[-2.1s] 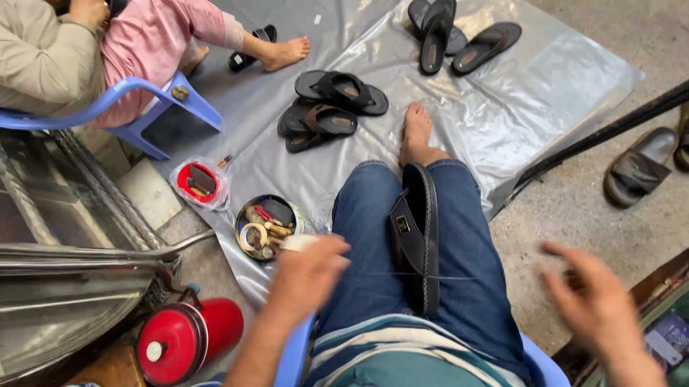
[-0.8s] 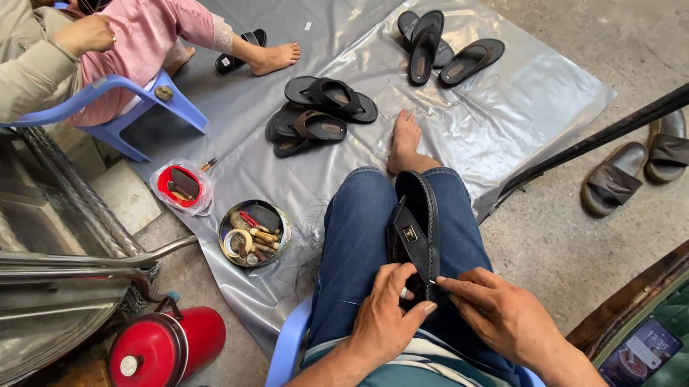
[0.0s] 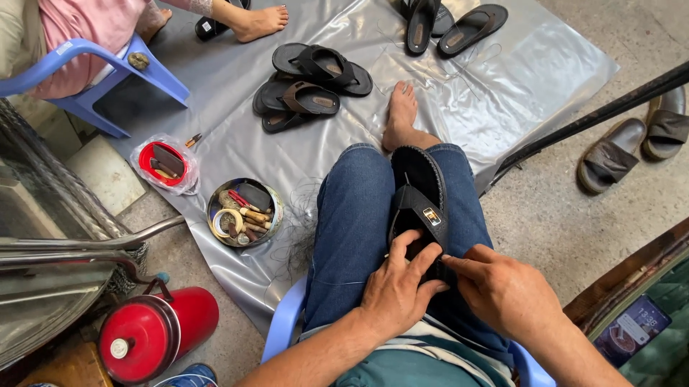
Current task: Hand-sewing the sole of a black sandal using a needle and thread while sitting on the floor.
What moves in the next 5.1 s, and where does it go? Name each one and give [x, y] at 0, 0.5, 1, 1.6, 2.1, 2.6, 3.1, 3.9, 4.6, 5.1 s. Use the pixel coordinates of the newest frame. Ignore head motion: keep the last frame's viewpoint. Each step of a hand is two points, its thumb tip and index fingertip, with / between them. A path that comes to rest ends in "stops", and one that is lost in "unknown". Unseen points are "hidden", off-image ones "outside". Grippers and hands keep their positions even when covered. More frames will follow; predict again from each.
sewing awl: [446, 262] [440, 262] [435, 262] [435, 262] [465, 265] [463, 280] [476, 273] [452, 270] [472, 275] [462, 275]
thin sewing thread: hidden hidden [420, 261] [419, 266] [448, 266] [434, 267] [439, 268] [423, 269] [429, 270] [430, 276]
left hand: [442, 285]/[439, 247] [433, 288]/[422, 249] [418, 281]/[422, 277] [419, 274]/[429, 250] [439, 283]/[438, 248] [427, 272]/[429, 263] [430, 284]/[431, 278] [402, 280]/[408, 274] [413, 276]/[419, 267] [316, 247]/[316, 252]
right hand: [460, 280]/[445, 258] [446, 271]/[437, 259] [448, 271]/[436, 260] [446, 274]/[436, 260] [493, 282]/[460, 258] [439, 277]/[441, 284] [462, 279]/[462, 283] [444, 279]/[447, 277] [443, 272]/[442, 274] [471, 298]/[452, 272]

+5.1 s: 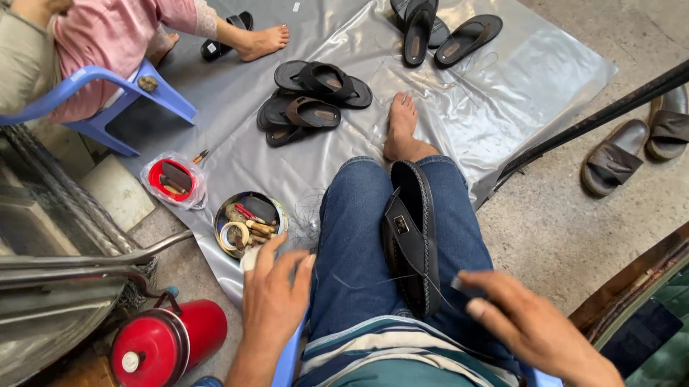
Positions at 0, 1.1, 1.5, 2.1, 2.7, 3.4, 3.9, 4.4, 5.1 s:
black sandal with gold badge: [411, 236] [418, 224] [416, 220] [415, 220] [418, 228] [414, 225] [416, 228] stops
sewing awl: [463, 284] [458, 270] [450, 262] [445, 263] [447, 268] [468, 276] [453, 287] [657, 239] [479, 275]
thin sewing thread: [431, 286] hidden hidden [419, 267] [420, 270] [455, 279] [434, 281] [450, 275] [432, 273]
left hand: [319, 259]/[319, 263] [446, 284]/[452, 241] [443, 282]/[445, 243] [423, 278]/[421, 244] [414, 271]/[409, 258] [445, 285]/[446, 269] [431, 296]/[431, 289] [417, 293]/[412, 270] [404, 292]/[403, 266]
right hand: [472, 307]/[454, 281] [473, 278]/[453, 265] [461, 271]/[446, 260] [452, 273]/[443, 260] [453, 280]/[441, 265] [491, 292]/[460, 267] [447, 297]/[464, 300] [626, 223]/[634, 201] [451, 277]/[444, 275]

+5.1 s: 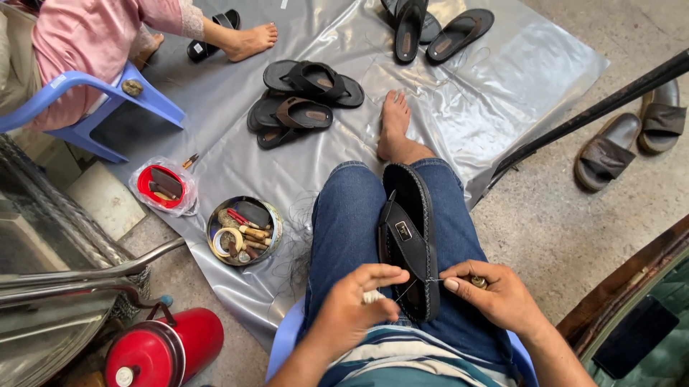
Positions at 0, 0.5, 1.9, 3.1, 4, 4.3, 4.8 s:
sewing awl: [476, 281] [479, 279] [436, 275] [463, 277] [448, 283] [673, 267] [468, 282]
thin sewing thread: [428, 281] [431, 279] [409, 283] [448, 278] [427, 282] [460, 283] [431, 285]
left hand: [401, 303]/[399, 275] [400, 293]/[414, 262] [396, 295]/[396, 286] [447, 303]/[440, 264] [428, 301]/[428, 295] [422, 299]/[422, 293] [401, 293]/[400, 275]
right hand: [448, 283]/[441, 280] [450, 283]/[442, 272] [445, 284]/[435, 272] [491, 295]/[457, 269] [442, 294]/[455, 293] [637, 249]/[649, 248] [453, 290]/[455, 284]

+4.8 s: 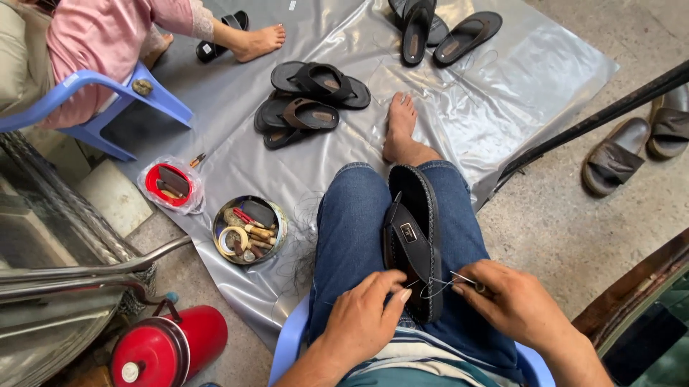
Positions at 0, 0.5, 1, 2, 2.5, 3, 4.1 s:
sewing awl: [472, 284] [476, 278] [479, 291] [444, 278] [455, 273] [447, 269] [438, 276]
thin sewing thread: [434, 287] [433, 277] [431, 284] [440, 287] hidden hidden [412, 286]
left hand: [405, 295]/[404, 277] [412, 324]/[406, 283] [404, 292]/[424, 281] [417, 287]/[409, 249] [444, 284]/[445, 257] [440, 279]/[437, 253] [407, 297]/[409, 294]
right hand: [456, 292]/[458, 286] [450, 278]/[447, 280] [448, 287]/[441, 282] [465, 292]/[437, 273] [475, 284]/[451, 270] [460, 276]/[444, 264] [447, 289]/[433, 272]

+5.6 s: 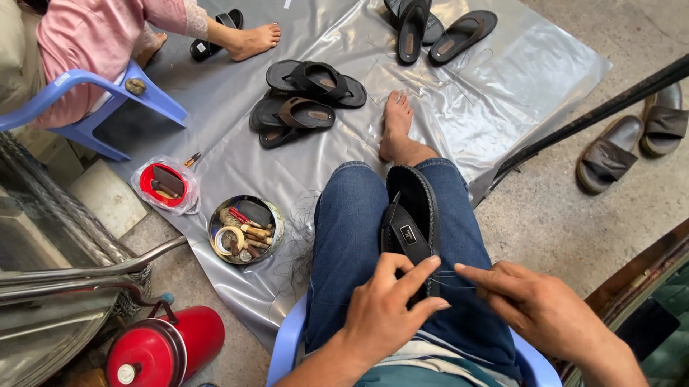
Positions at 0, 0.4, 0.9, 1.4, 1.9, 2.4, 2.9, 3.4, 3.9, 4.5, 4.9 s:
sewing awl: [459, 274] [475, 296] [471, 297] [471, 299] [472, 301] [479, 284] [477, 284] [440, 279] [438, 277] stops
thin sewing thread: [446, 272] [438, 285] [436, 284] [449, 284] [430, 286] [434, 278] [431, 278] [403, 282] [419, 284] [411, 289] [405, 293]
left hand: [443, 307]/[434, 259] [428, 289]/[430, 283] [424, 297]/[427, 292] [415, 297]/[414, 279] [401, 301]/[410, 306] [421, 303]/[406, 271] [406, 286]/[424, 275] [385, 286]/[376, 257] [427, 295]/[411, 265] [426, 296]/[423, 259] [385, 310]/[389, 313]
right hand: [485, 298]/[454, 268] [444, 297]/[441, 300] [451, 302]/[460, 307] [659, 244]/[626, 253] [446, 304]/[445, 308] [449, 283]/[439, 280] [447, 281]/[440, 281] [463, 299]/[438, 276] [460, 293]/[435, 272] [443, 285]/[439, 273] [446, 286]/[435, 272]

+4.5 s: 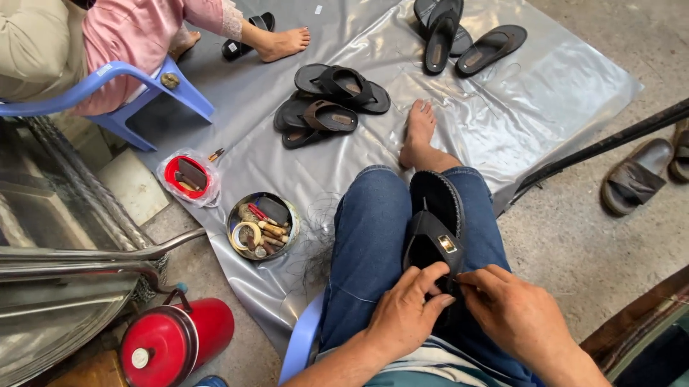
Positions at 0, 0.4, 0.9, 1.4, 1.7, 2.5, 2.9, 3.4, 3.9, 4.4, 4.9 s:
black sandal with gold badge: [435, 245] [436, 247] [436, 247] [435, 250] [435, 246] [441, 239] [437, 243] [437, 246] [449, 243] [438, 248] [438, 248]
sewing awl: [459, 281] [459, 283] [458, 284] [504, 278] [484, 285] [478, 290] [606, 322] [482, 289] [495, 288] [498, 300] [504, 308]
thin sewing thread: [433, 295] [427, 298] [434, 283] [477, 287] [475, 285] [464, 281] [475, 293] [459, 297] [458, 279] [452, 284] [468, 297]
left hand: [448, 303]/[446, 265] [406, 314]/[410, 318] [427, 283]/[418, 272] [444, 298]/[452, 270] [471, 306]/[469, 278] [461, 304]/[461, 295] [449, 307]/[451, 300] [428, 298]/[431, 284] [420, 329]/[436, 309] [431, 291]/[443, 293] [332, 262]/[329, 267]
right hand: [465, 294]/[461, 281] [468, 294]/[457, 280] [467, 296]/[454, 280] [526, 299]/[492, 272] [516, 304]/[479, 280] [474, 295]/[473, 283] [618, 262]/[617, 269] [484, 296]/[477, 276] [469, 285]/[459, 280] [469, 291]/[462, 284] [498, 330]/[482, 296]

